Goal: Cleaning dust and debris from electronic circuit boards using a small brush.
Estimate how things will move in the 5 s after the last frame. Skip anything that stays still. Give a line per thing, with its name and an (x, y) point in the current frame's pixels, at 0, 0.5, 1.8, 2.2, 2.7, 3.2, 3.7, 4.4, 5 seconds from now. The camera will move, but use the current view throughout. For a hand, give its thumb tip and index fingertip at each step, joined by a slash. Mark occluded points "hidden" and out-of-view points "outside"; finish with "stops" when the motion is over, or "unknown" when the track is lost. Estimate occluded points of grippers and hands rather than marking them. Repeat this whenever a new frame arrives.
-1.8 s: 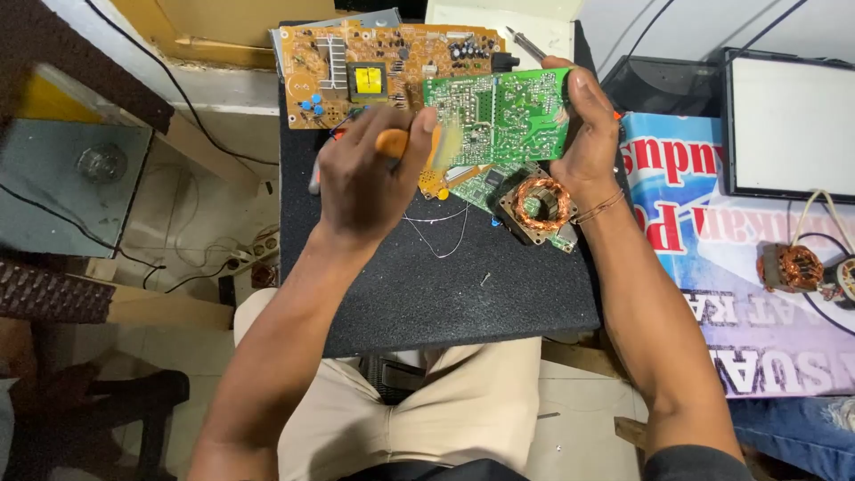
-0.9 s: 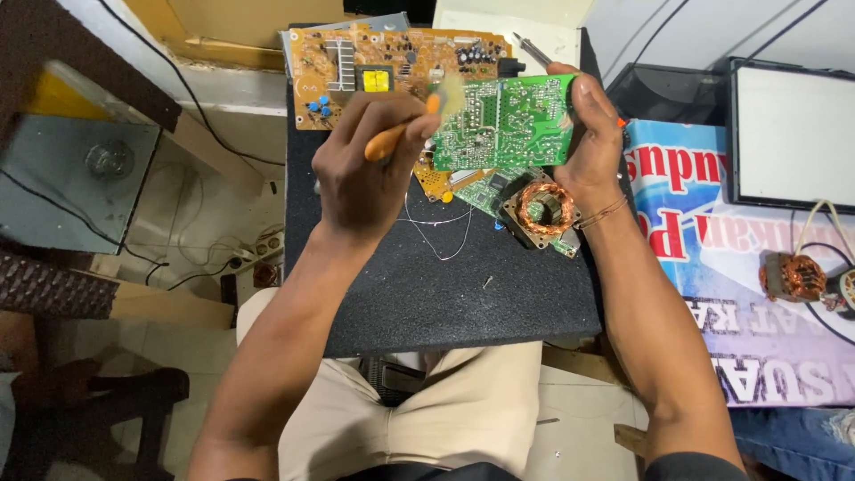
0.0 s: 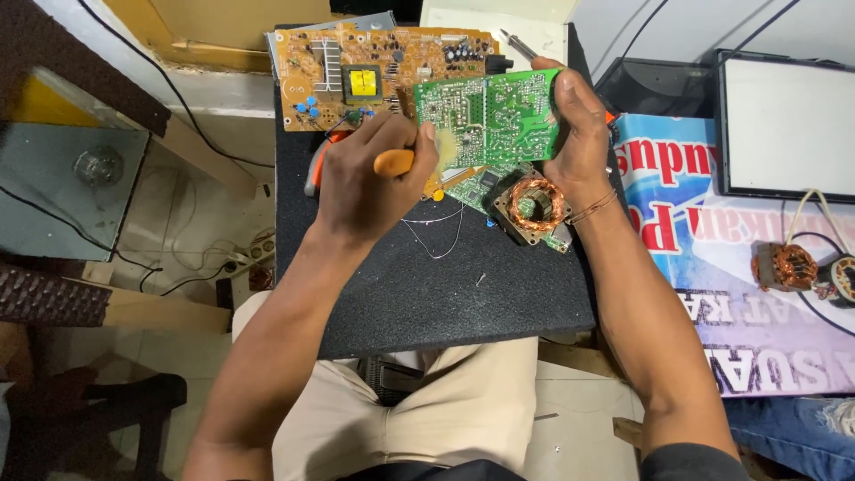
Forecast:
orange-handled brush: (412, 155) (422, 143) (443, 161) (452, 167) (399, 133) (417, 147) (391, 129) (387, 132) (422, 156)
left hand: (427, 126)/(403, 163) (441, 136)/(431, 141) (461, 149)/(445, 159) (463, 156)/(447, 165) (412, 122)/(399, 142) (428, 125)/(414, 149) (398, 106)/(386, 139) (399, 105)/(385, 140) (439, 130)/(419, 158)

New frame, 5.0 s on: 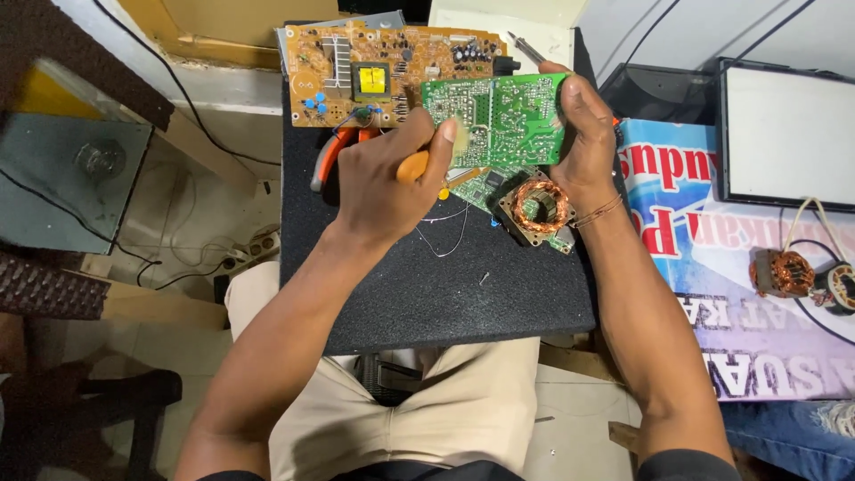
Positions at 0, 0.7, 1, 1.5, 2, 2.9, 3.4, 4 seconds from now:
orange-handled brush: (432, 154) (447, 153) (442, 135) (445, 140) (483, 145) (515, 176) (488, 174) (386, 150)
green and tan circuit board: (493, 122) (490, 121) (490, 123) (489, 120) (488, 124) (485, 124) (491, 123) (522, 94)
left hand: (450, 128)/(429, 155) (461, 136)/(440, 157) (457, 131)/(444, 137) (448, 126)/(444, 144) (502, 162)/(491, 133) (527, 192)/(522, 173) (495, 173)/(485, 183) (369, 102)/(386, 146)
right hand: (570, 84)/(544, 71) (568, 84)/(542, 71) (566, 86)/(541, 75) (567, 85)/(542, 71) (565, 90)/(540, 74) (565, 90)/(537, 76) (568, 87)/(542, 72) (605, 71)/(583, 54)

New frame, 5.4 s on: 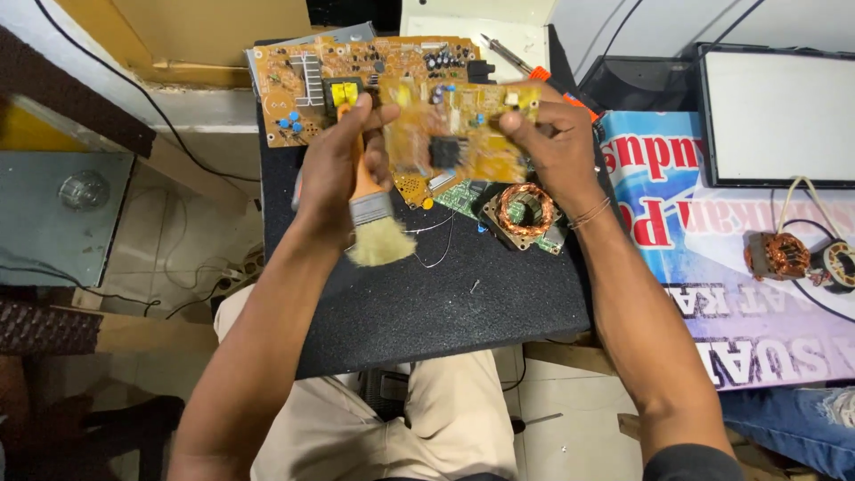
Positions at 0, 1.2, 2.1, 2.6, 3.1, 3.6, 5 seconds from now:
orange-handled brush: (367, 191) (376, 145) (375, 141) (389, 154) (395, 156) (377, 143) (429, 147)
left hand: (363, 101)/(397, 120) (399, 127)/(384, 143) (383, 119)/(381, 128) (413, 131)/(404, 138) (418, 135)/(411, 142) (391, 124)/(395, 126) (444, 149)/(439, 119)
right hand: (489, 111)/(503, 147) (482, 122)/(509, 135) (501, 106)/(501, 94) (503, 97)/(504, 78) (514, 100)/(515, 78) (507, 98)/(512, 73) (497, 116)/(498, 91)

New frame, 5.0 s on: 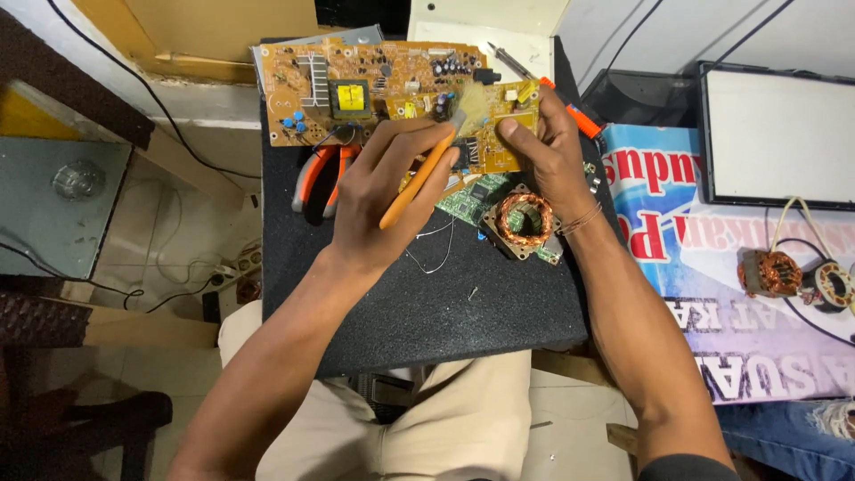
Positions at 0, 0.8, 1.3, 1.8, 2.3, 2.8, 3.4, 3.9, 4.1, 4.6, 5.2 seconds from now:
orange-handled brush: (436, 155) (446, 154) (446, 153) (493, 197) (486, 192) (490, 188) (491, 181) (467, 150) (433, 139) (422, 155) (402, 152)
green and tan circuit board: (465, 130) (463, 133) (461, 125) (457, 127) (460, 122) (457, 126) (457, 126) (455, 134) (458, 134) (465, 120) (479, 105)
left hand: (450, 157)/(447, 128) (462, 155)/(459, 133) (462, 148)/(462, 128) (496, 201)/(513, 192) (481, 191)/(505, 177) (489, 184)/(512, 169) (495, 188)/(516, 168) (481, 153)/(486, 128) (448, 134)/(453, 111) (426, 157)/(439, 115) (412, 140)/(419, 114)
right hand: (503, 126)/(505, 102) (501, 133)/(498, 105) (519, 117)/(495, 112) (534, 106)/(497, 118) (534, 105)/(516, 137) (542, 106)/(514, 151) (550, 105)/(504, 134) (504, 130)/(482, 137) (506, 127)/(498, 145) (524, 108)/(505, 109) (541, 97)/(522, 93)

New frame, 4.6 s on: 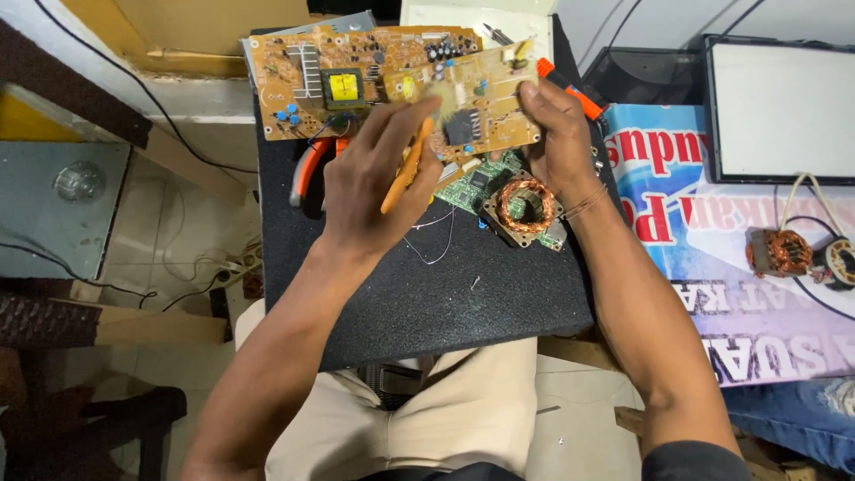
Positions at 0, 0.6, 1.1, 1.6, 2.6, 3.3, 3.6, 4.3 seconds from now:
orange-handled brush: (418, 144) (398, 142) (414, 148) (393, 131) (386, 133) (400, 139) (436, 159) (466, 176)
green and tan circuit board: (462, 106) (476, 90) (476, 85) (480, 87) (489, 92) (480, 90) (478, 88) (467, 90)
left hand: (423, 146)/(434, 102) (407, 128)/(414, 101) (422, 136)/(431, 116) (404, 115)/(409, 92) (399, 117)/(399, 105) (407, 124)/(416, 109) (445, 143)/(452, 123) (478, 169)/(491, 142)
right hand: (523, 90)/(503, 93) (540, 78)/(520, 75) (541, 78)/(525, 64) (542, 77)/(525, 58) (556, 72)/(538, 62) (545, 75)/(527, 62) (529, 91)/(526, 74) (519, 97)/(530, 72)

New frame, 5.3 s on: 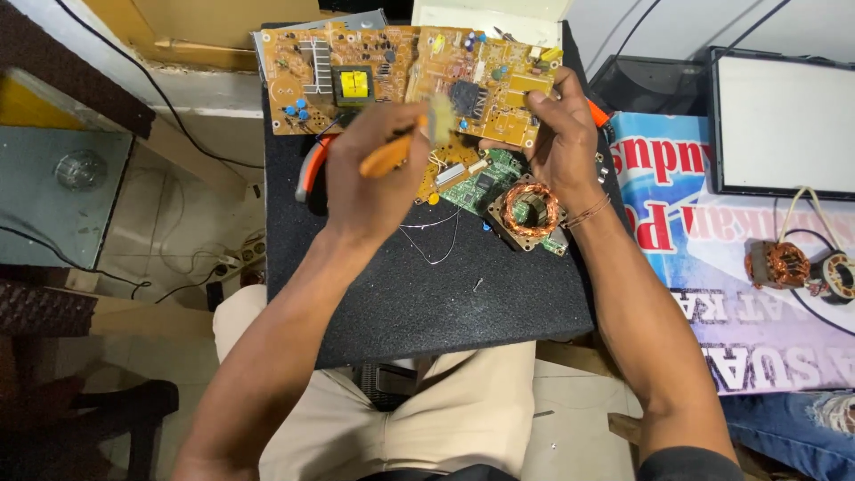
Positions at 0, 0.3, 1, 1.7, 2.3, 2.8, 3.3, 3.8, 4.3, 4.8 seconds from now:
orange-handled brush: (407, 140) (419, 138) (420, 149) (396, 146) (427, 136) (425, 138) (415, 139) (464, 152) (439, 141) (432, 133)
left hand: (418, 129)/(425, 122) (433, 130)/(433, 101) (431, 135)/(439, 118) (407, 127)/(400, 133) (442, 139)/(439, 104) (436, 139)/(436, 118) (426, 131)/(424, 115) (473, 154)/(483, 124) (448, 137)/(457, 101) (444, 129)/(452, 96)

